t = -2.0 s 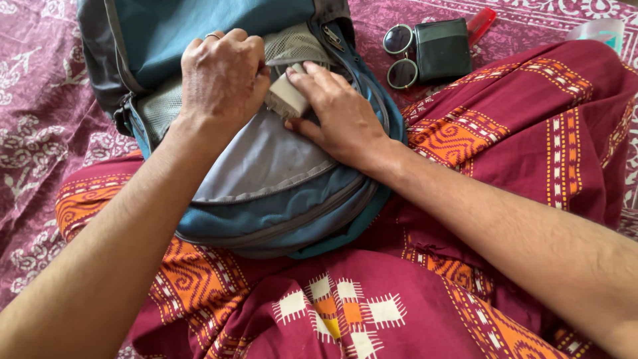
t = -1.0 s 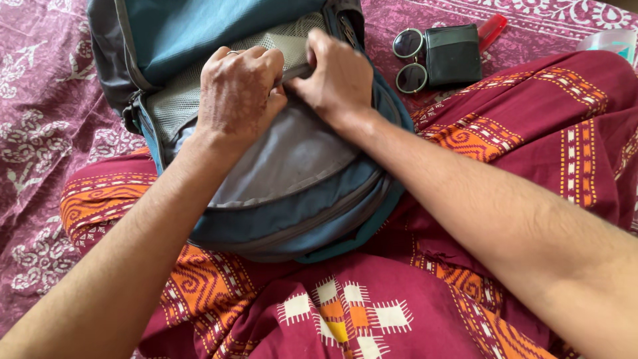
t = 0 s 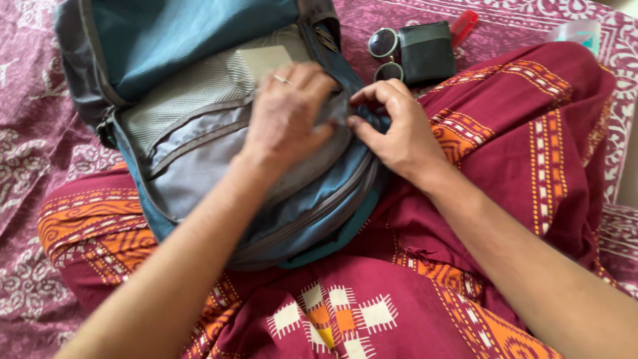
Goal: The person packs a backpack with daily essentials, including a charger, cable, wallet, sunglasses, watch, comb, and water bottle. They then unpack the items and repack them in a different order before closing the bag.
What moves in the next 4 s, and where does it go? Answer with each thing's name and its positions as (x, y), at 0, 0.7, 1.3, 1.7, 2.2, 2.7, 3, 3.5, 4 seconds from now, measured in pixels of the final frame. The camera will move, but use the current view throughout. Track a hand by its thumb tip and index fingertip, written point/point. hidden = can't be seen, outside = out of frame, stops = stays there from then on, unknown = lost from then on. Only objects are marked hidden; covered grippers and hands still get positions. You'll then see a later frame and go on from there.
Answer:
blue and grey backpack: (229, 128) (244, 116) (251, 112) (242, 118) (238, 134) (237, 139) (230, 144) (226, 147) (231, 145)
black wallet: (427, 52) (431, 46) (430, 46) (440, 33) (356, 94) (196, 158) (204, 140) (181, 125) (173, 134)
left hand: (332, 123)/(328, 88) (347, 131)/(345, 117) (348, 131)/(348, 119) (298, 117)/(298, 104) (175, 140)/(158, 121) (162, 134)/(159, 130) (132, 123)/(129, 123) (123, 117)/(117, 121) (174, 147)/(152, 129)
right hand: (350, 120)/(357, 101) (413, 52)/(415, 66) (430, 50)/(435, 64) (446, 36)/(450, 43) (391, 82)/(375, 88) (228, 134)/(244, 146) (229, 127)/(242, 135) (195, 127)/(204, 117) (206, 126)/(214, 131)

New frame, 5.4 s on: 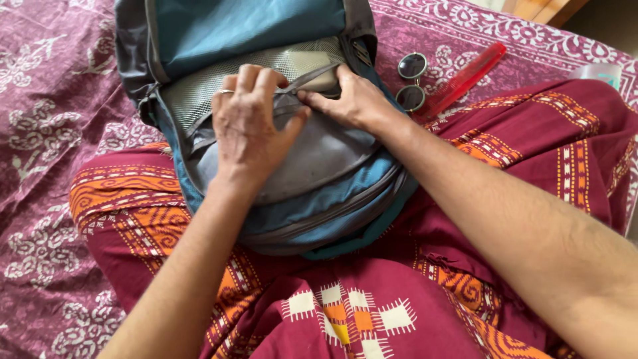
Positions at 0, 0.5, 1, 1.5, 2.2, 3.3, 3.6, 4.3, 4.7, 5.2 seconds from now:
white charger with cable: (310, 68) (311, 85) (312, 100) (320, 114) (319, 165) (318, 130) (327, 125) (333, 106) hidden hidden
left hand: (305, 113)/(282, 83) (291, 127)/(276, 76) (286, 134)/(280, 86) (295, 139)/(286, 109) (314, 127)/(318, 99) (325, 90)/(320, 83) (326, 87)/(321, 81) (325, 85)/(320, 81) (322, 87)/(322, 83) (321, 108)/(323, 103)
right hand: (304, 98)/(334, 72) (320, 109)/(345, 87) (353, 116)/(355, 106) (353, 139)/(364, 137) (367, 161)/(361, 148) (345, 143)/(348, 113) (355, 101)/(359, 83) (331, 132)/(344, 96) (327, 98)/(344, 88) (324, 105)/(349, 93)

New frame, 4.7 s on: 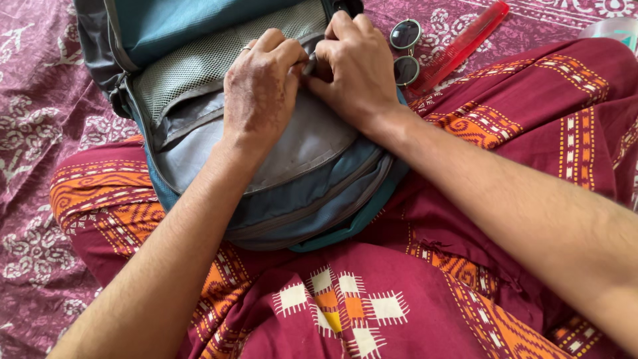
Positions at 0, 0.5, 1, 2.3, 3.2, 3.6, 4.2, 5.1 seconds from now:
round sunglasses: (405, 52) (405, 52) (405, 51) (400, 45) (376, 69) (326, 79) (290, 52) (285, 46)
left hand: (298, 67)/(297, 63) (299, 90)/(300, 85) (292, 90)/(284, 80) (286, 97)/(287, 75) (281, 74)/(279, 56) (281, 86)/(274, 46) (278, 86)/(269, 41) (291, 75)/(269, 44)
right hand: (306, 78)/(323, 67) (304, 87)/(330, 72) (400, 59)/(429, 45) (411, 51)/(410, 56) (411, 80)/(397, 85) (354, 82)/(348, 90) (302, 53)/(297, 62) (343, 42)/(333, 47)

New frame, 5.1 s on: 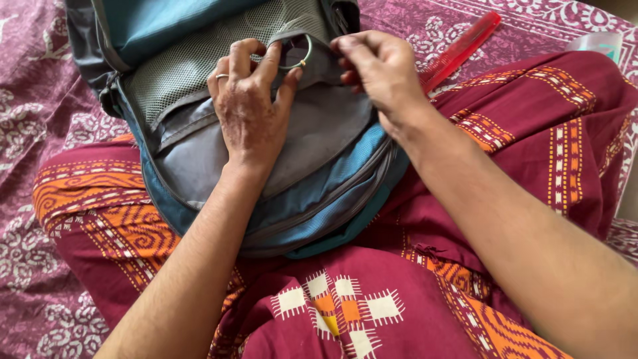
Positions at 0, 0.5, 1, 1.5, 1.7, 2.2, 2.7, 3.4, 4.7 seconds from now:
blue and grey backpack: (237, 120) (243, 124) (246, 120) (249, 121) (250, 117) (251, 116) (251, 112) (253, 111) (239, 114)
silver wristwatch: hidden hidden hidden hidden hidden (421, 49) (414, 58) (343, 64) (328, 59)
left hand: (296, 77)/(275, 45) (291, 71)/(278, 62) (278, 74)/(259, 58) (281, 85)/(268, 65) (284, 87)/(272, 67) (286, 90)/(274, 71) (327, 82)/(309, 68) (351, 52)/(327, 64) (325, 80)/(316, 36)
right hand: (347, 44)/(337, 49) (412, 66)/(418, 73) (377, 102)/(381, 83) (382, 88)/(389, 85) (384, 86)/(395, 84) (432, 50)/(437, 50) (407, 72)/(403, 62) (366, 84)/(349, 99) (343, 57)/(334, 67)

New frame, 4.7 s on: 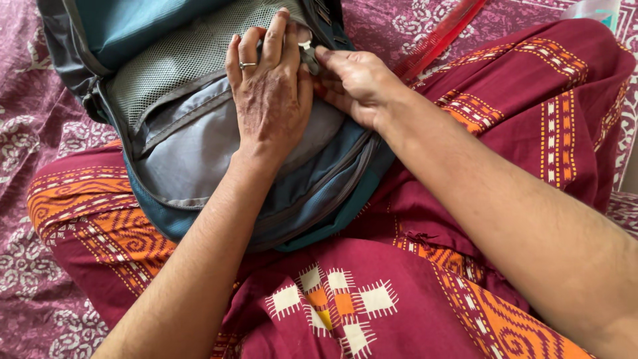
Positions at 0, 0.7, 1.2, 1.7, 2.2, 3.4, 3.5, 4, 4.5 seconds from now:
blue and grey backpack: (217, 115) (213, 113) (213, 109) (224, 106) (223, 108) (220, 127) (218, 126) (214, 122) (212, 123)
red comb: (442, 38) (442, 38) (442, 38) (450, 22) (443, 25) (269, 134) (270, 145) (226, 137) (181, 186)
left hand: (303, 74)/(290, 29) (300, 80)/(283, 27) (303, 81)/(289, 30) (306, 96)/(297, 56) (306, 101)/(302, 71) (160, 121)/(157, 120) (157, 120)/(154, 118) (154, 122)/(150, 125) (152, 129)/(149, 132)
right hand: (322, 49)/(313, 60) (302, 29)/(301, 37) (297, 52)/(282, 30) (401, 39)/(404, 36) (387, 55)/(386, 59) (342, 119)/(325, 108) (341, 127)/(324, 114) (296, 132)/(294, 130) (226, 206)/(202, 182)

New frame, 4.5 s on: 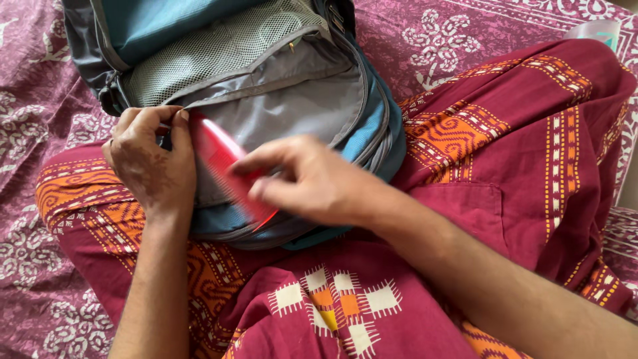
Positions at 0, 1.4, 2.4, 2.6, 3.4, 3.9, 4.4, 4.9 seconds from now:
blue and grey backpack: (237, 115) (240, 120) (245, 99) (239, 95) (244, 91) (245, 93) (253, 90) (245, 93)
red comb: (227, 165) (216, 120) (223, 121) stops
teal patterned water bottle: (594, 32) (594, 32) (594, 32) (594, 32) (594, 32) outside (548, 16) (411, 43)
left hand: (181, 116)/(178, 119) (176, 117)/(176, 123) (314, 56)/(301, 30) (393, 95)/(389, 70) (387, 99)/(375, 85) (386, 101)/(373, 87) (384, 100)/(375, 94) (377, 99)/(367, 95)
right hand: (254, 192)/(230, 169) (223, 139)/(244, 127) (432, 68)/(441, 68) (576, 48)/(587, 54) (617, 121)/(621, 120) (626, 109)/outside (514, 64)/(556, 1) (419, 95)/(452, 54)

